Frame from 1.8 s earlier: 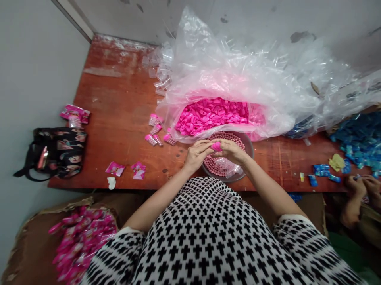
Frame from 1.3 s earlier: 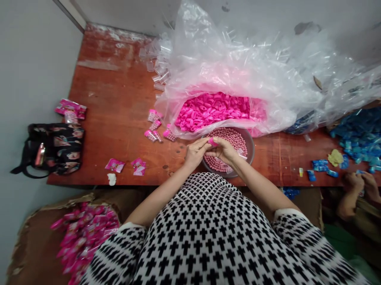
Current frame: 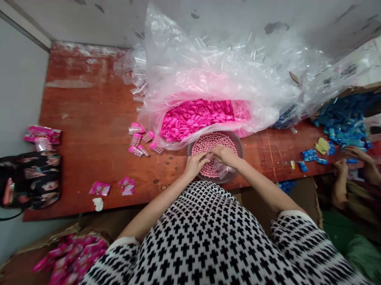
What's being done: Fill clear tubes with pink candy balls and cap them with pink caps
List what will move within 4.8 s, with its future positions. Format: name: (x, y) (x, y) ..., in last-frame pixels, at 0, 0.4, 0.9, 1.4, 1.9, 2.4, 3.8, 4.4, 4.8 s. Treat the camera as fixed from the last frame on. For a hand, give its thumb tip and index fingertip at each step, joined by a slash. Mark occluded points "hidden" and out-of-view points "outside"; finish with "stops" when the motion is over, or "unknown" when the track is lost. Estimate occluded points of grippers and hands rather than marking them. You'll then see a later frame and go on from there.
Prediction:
clear plastic tube: (209, 156) (192, 153) (206, 153) (204, 153) (190, 146) (189, 144) (199, 155) (192, 150) (149, 143)
pink cap: hidden hidden hidden hidden hidden (198, 116) (204, 152) (196, 146) (150, 137)
left hand: (209, 159)/(209, 153) (194, 155)/(195, 150) (205, 155)/(206, 151) (201, 154)/(204, 150) (191, 150)/(193, 146) (190, 146)/(192, 142) (198, 155)/(200, 150) (190, 149)/(191, 144) (159, 144)/(158, 137)
right hand: (212, 154)/(209, 152) (205, 153)/(203, 154) (209, 155)/(207, 148) (207, 155)/(208, 153) (200, 122)/(200, 122) (196, 123)/(195, 119) (208, 149)/(202, 150) (200, 139)/(194, 147) (221, 160)/(218, 160)

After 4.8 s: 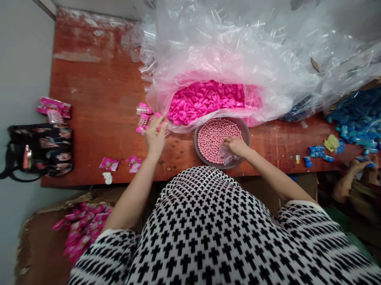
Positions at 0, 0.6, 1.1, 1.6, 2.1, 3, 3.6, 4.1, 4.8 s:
clear plastic tube: (224, 148) (206, 140) (209, 138) (212, 139) (197, 135) (201, 132) (196, 129) (205, 136) hidden
pink cap: hidden hidden hidden hidden (217, 106) (204, 128) (201, 126) (208, 134) hidden
left hand: (167, 123)/(165, 117) (207, 143)/(208, 139) (208, 140)/(208, 134) (211, 141)/(213, 137) (199, 138)/(201, 134) (203, 131)/(205, 127) (199, 130)/(201, 124) (205, 135)/(208, 132) unknown
right hand: (226, 147)/(223, 147) (220, 135)/(218, 136) (210, 141)/(211, 137) (213, 144)/(210, 141) (214, 108)/(214, 108) (206, 132)/(203, 127) (212, 135)/(210, 122) (209, 133)/(205, 136) (227, 134)/(226, 133)

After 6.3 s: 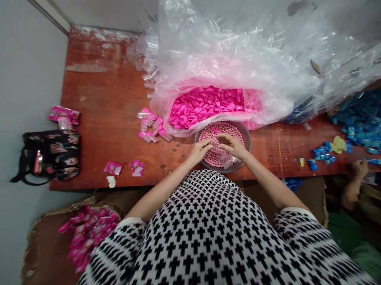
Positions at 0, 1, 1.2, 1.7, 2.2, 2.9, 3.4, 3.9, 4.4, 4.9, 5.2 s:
pink cap: hidden (216, 128) (215, 131) (222, 129) (212, 142) (212, 141) (206, 145) (160, 124) hidden hidden hidden
clear plastic tube: (214, 142) (199, 140) (204, 134) (207, 137) (208, 143) (207, 143) (203, 149) (156, 127) hidden hidden hidden
clear plastic tube: hidden hidden hidden hidden hidden hidden hidden hidden (215, 141) (200, 139) (202, 139)
left hand: (213, 146)/(215, 140) (203, 141)/(202, 138) (205, 136)/(205, 133) (210, 139)/(211, 133) (210, 144)/(212, 140) (208, 144)/(210, 139) (204, 147)/(207, 144) (165, 126)/(163, 119) (217, 143)/(217, 142) (202, 139)/(202, 137) (204, 143)/(203, 137)
right hand: (217, 147)/(215, 138) (214, 132)/(214, 131) (215, 136)/(212, 130) (219, 135)/(218, 129) (213, 145)/(213, 145) (219, 140)/(215, 136) (205, 143)/(201, 145) (236, 143)/(234, 141) (218, 144)/(219, 139) (217, 138)/(215, 139) (210, 146)/(208, 136)

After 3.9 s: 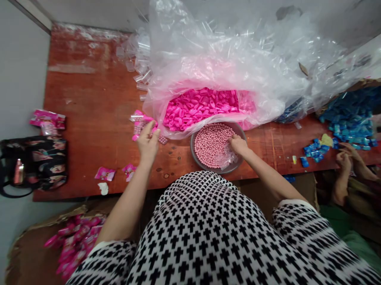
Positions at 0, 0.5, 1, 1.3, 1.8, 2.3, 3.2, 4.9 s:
clear plastic tube: hidden (212, 143) (197, 141) (198, 141) (210, 144) (210, 143) (200, 133) (205, 147)
pink cap: hidden hidden hidden hidden hidden hidden (205, 122) (208, 144)
left hand: (160, 129)/(158, 122) (213, 145)/(213, 143) (199, 140)/(198, 138) (200, 145)/(199, 139) (210, 146)/(212, 141) (207, 146)/(209, 143) (200, 136)/(201, 131) (205, 145)/(208, 141)
right hand: (232, 143)/(230, 142) (215, 146)/(216, 140) (213, 139)/(211, 140) (207, 148)/(204, 138) (216, 146)/(212, 138) (211, 149)/(208, 146) (206, 124)/(203, 119) (208, 141)/(204, 143)

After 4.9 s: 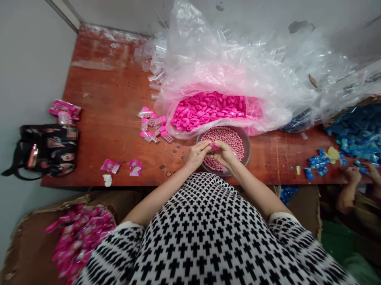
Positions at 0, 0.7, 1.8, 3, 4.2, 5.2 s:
clear plastic tube: hidden (223, 160) (201, 143) (210, 144) (211, 138) (211, 136)
pink cap: hidden hidden hidden hidden (232, 109) (215, 132)
left hand: (211, 147)/(214, 144) (174, 134)/(172, 128) (205, 144)/(205, 143) (213, 146)/(212, 141) (210, 139)/(211, 136) (212, 139)/(214, 133)
right hand: (214, 143)/(210, 145) (223, 160)/(220, 161) (215, 147)/(213, 149) unknown

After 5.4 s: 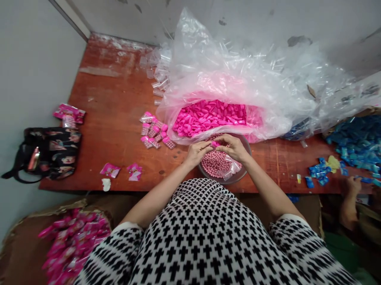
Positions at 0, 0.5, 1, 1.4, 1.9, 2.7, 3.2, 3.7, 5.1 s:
clear plastic tube: (211, 146) (211, 151) (212, 153) (208, 155) hidden hidden hidden hidden hidden
pink cap: (214, 144) (214, 149) (216, 151) (211, 152) hidden hidden hidden hidden hidden
clear plastic tube: hidden hidden hidden hidden hidden (207, 151) (214, 156) (215, 154) (195, 139)
left hand: (212, 148)/(215, 144) (213, 151)/(214, 148) (212, 154)/(214, 150) (209, 153)/(212, 150) (179, 140)/(177, 133) (210, 154)/(212, 151) (213, 157)/(214, 152) (213, 156)/(216, 152) (195, 141)/(196, 138)
right hand: (216, 148)/(214, 142) (215, 154)/(213, 149) (219, 151)/(214, 148) (210, 149)/(206, 151) (230, 159)/(229, 157) (227, 155)/(226, 157) (214, 161)/(214, 157) (216, 159)/(214, 154) (202, 128)/(200, 125)

